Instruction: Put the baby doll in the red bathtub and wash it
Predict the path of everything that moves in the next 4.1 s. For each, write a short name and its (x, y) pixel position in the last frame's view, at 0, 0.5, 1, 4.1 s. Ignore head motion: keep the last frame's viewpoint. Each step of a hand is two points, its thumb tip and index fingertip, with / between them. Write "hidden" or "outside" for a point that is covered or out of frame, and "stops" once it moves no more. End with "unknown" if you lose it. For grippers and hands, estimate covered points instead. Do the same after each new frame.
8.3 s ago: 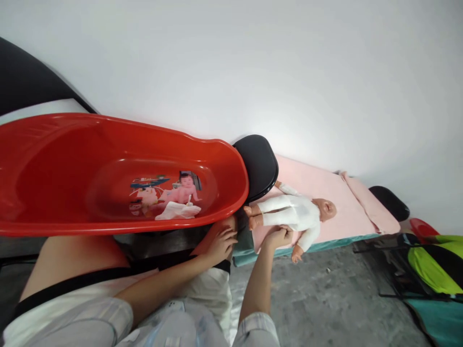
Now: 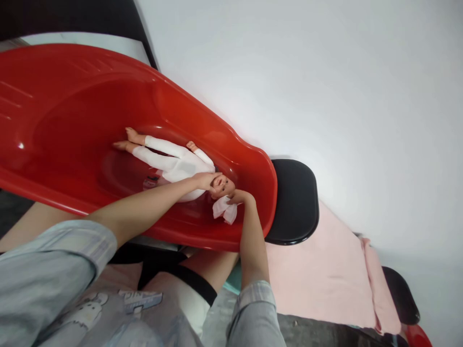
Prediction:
pale pink washcloth: (225, 209) (231, 202) (236, 195) (198, 179)
left hand: (214, 192)/(219, 183) (215, 192)/(220, 173) (215, 192)/(221, 179) (201, 175)/(203, 165)

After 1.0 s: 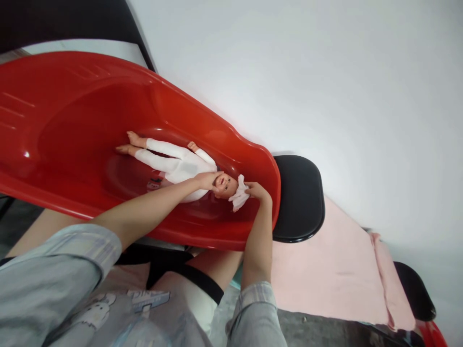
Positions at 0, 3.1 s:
pale pink washcloth: (239, 194) (200, 179)
left hand: (218, 192)/(224, 178) (203, 175)/(205, 165)
right hand: (237, 187)/(236, 183) (227, 184)/(228, 174)

